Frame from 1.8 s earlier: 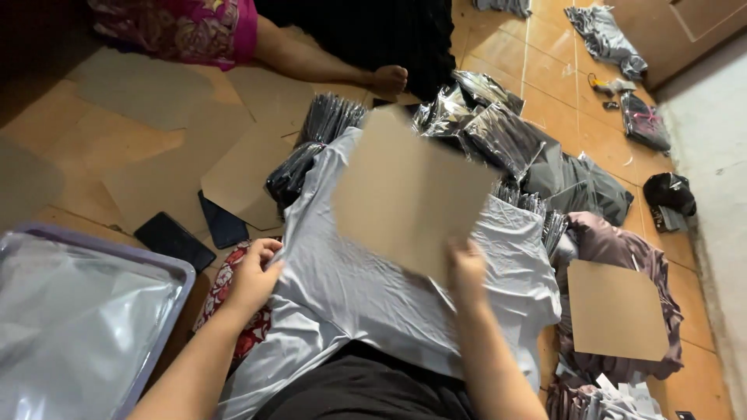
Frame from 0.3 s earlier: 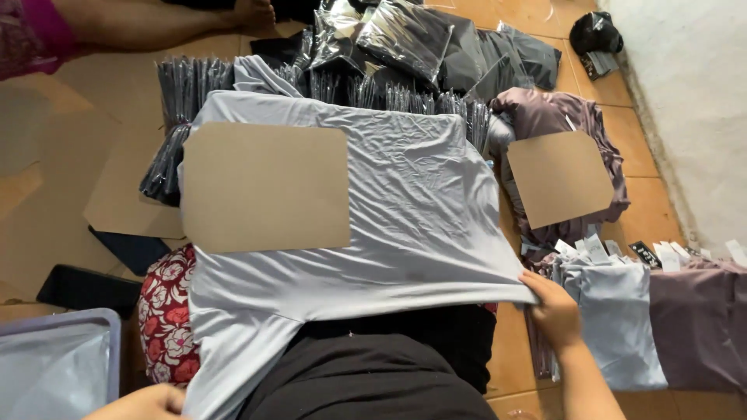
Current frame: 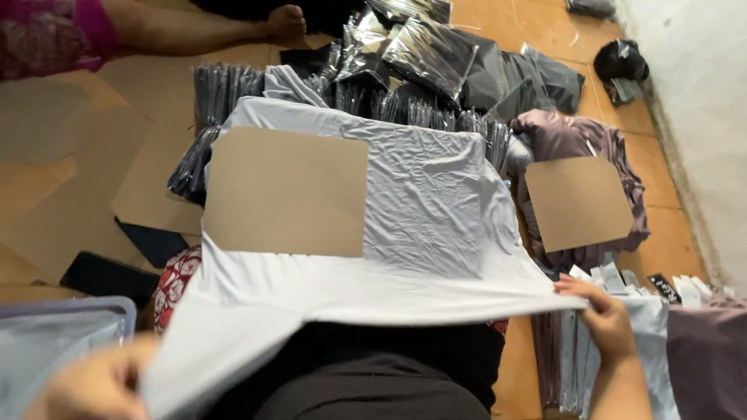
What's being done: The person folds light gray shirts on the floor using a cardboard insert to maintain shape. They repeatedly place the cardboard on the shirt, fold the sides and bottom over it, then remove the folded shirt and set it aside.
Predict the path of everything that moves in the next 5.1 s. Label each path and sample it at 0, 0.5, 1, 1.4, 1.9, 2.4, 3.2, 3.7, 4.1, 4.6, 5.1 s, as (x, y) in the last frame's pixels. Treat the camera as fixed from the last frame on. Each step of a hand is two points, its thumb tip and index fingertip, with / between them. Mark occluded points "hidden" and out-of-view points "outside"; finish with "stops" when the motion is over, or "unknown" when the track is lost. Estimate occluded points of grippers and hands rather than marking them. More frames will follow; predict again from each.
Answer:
light gray long-sleeved shirt: (368, 228) (370, 192) (367, 191) (368, 196) (370, 209) (355, 200) (353, 192) (357, 194) (360, 187) (351, 185) (342, 176)
left hand: (152, 407)/(170, 372) (251, 169)/(238, 138) (226, 203)/(213, 209) (207, 193)/(202, 197) (222, 228)/(218, 227) (253, 210)/(244, 188) (213, 204)/(203, 193) (232, 193)/(226, 195) (261, 193)/(245, 165) (296, 207)/(260, 148) (269, 193)/(245, 143)
right hand: (571, 298)/(561, 289) (515, 219)/(515, 221) (531, 231)/(522, 233) (542, 224)/(537, 230) (546, 245)/(545, 255) (461, 190)/(458, 179) (358, 165)/(364, 147) (357, 166)/(361, 148) (357, 170)/(358, 156) (327, 133)/(319, 144) outside

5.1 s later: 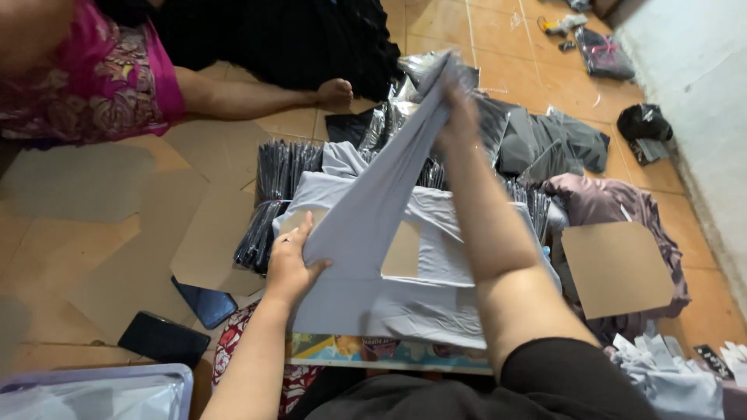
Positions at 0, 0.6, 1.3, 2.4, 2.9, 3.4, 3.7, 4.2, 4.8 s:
light gray long-sleeved shirt: (403, 251) (425, 258) (420, 266) (423, 263) (417, 264) stops
left hand: (329, 262)/(309, 215) (305, 256)/(312, 253) (353, 245)/(353, 241) (417, 273)/(422, 229) (410, 248)/(419, 216) (390, 229)/(382, 213) (386, 221)/(380, 200) (335, 162)/(306, 170) (331, 162)/(305, 157)
right hand: (438, 77)/(441, 80) (582, 135)/(572, 130) (509, 247)/(499, 242) (583, 266)/(582, 270) (519, 263)/(530, 247) (412, 232)/(412, 221) (410, 232)/(410, 219) (408, 233)/(409, 222) (408, 234)/(411, 225)

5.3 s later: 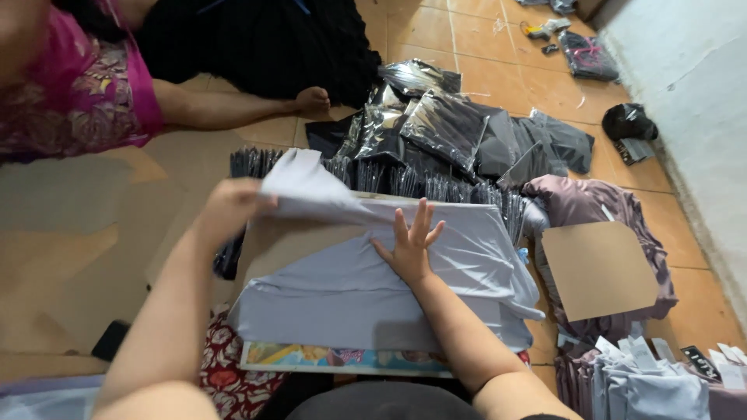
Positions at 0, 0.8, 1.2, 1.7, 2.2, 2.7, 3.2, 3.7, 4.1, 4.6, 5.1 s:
light gray long-sleeved shirt: (379, 274) (377, 287) (380, 295) (381, 297) (380, 299) (377, 296) (371, 295) (357, 299) (370, 307) (383, 307) (383, 307)
left hand: (274, 206)/(274, 207) (250, 294)/(260, 294) (239, 299)/(252, 290) (243, 301)/(255, 293) (243, 301)/(254, 296) (246, 300)/(259, 298) (252, 301)/(263, 298) (250, 298)/(264, 290) (257, 299)/(264, 302) (265, 273)/(276, 259) (285, 238)/(268, 239)
right hand: (372, 240)/(396, 206) (517, 257)/(512, 253) (558, 303)/(544, 298) (553, 296)/(550, 290) (546, 292)/(539, 288) (544, 330)/(547, 317) (370, 183)/(372, 181) (347, 133)/(349, 135) (614, 410)/(603, 414) (524, 307)/(524, 303) (536, 295)/(528, 294)

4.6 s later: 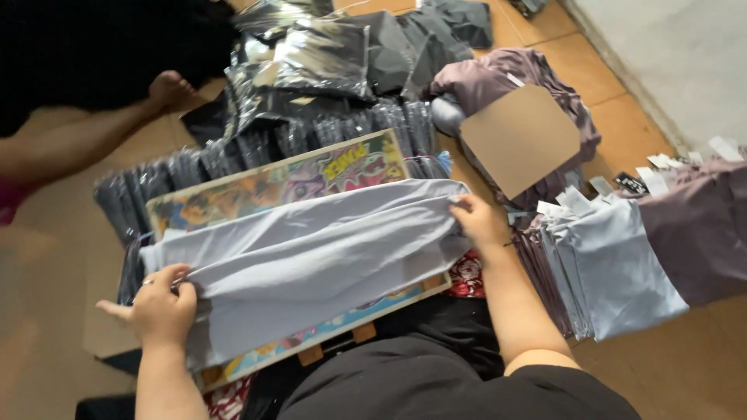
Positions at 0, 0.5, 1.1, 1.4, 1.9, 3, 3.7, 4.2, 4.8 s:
light gray long-sleeved shirt: (315, 266) (320, 265) (315, 263) (313, 263) (282, 273) (277, 282) (281, 287) (264, 291) (259, 285)
left hand: (178, 289)/(186, 270) (184, 245)/(171, 254) (150, 261)/(134, 284) (146, 262)/(135, 292) (97, 275)/(77, 299) (407, 255)/(408, 214) (398, 260)/(400, 227) (383, 250)/(369, 221) (389, 239)/(400, 226)
right hand: (452, 205)/(452, 201) (465, 188)/(460, 190) (474, 159)/(469, 164) (466, 174)/(455, 183) (441, 210)/(461, 196) (454, 222)/(445, 233) (430, 227)/(432, 202) (414, 231)/(402, 209) (404, 269)/(406, 269)

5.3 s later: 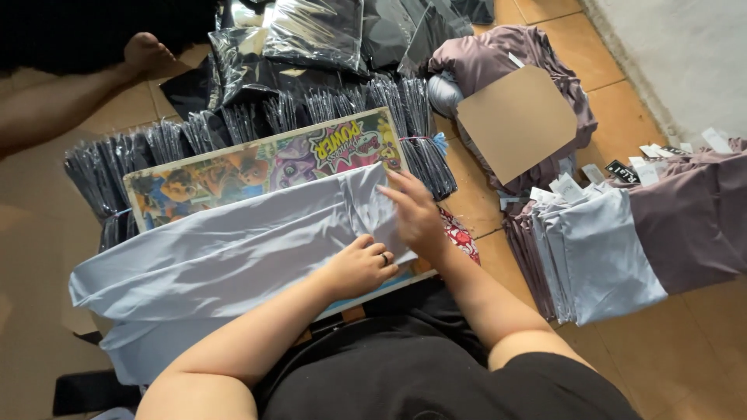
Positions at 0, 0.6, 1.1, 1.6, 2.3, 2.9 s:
left hand: (388, 270)/(389, 271) (388, 267)/(389, 267) (365, 284)/(358, 287) (376, 267)/(377, 271) (372, 278)/(371, 283) (351, 178)/(346, 174)
right hand: (397, 204)/(380, 194) (363, 212)/(355, 180) (363, 212)/(355, 181) (363, 213)/(355, 180) (361, 215)/(350, 184) (361, 213)/(357, 178)

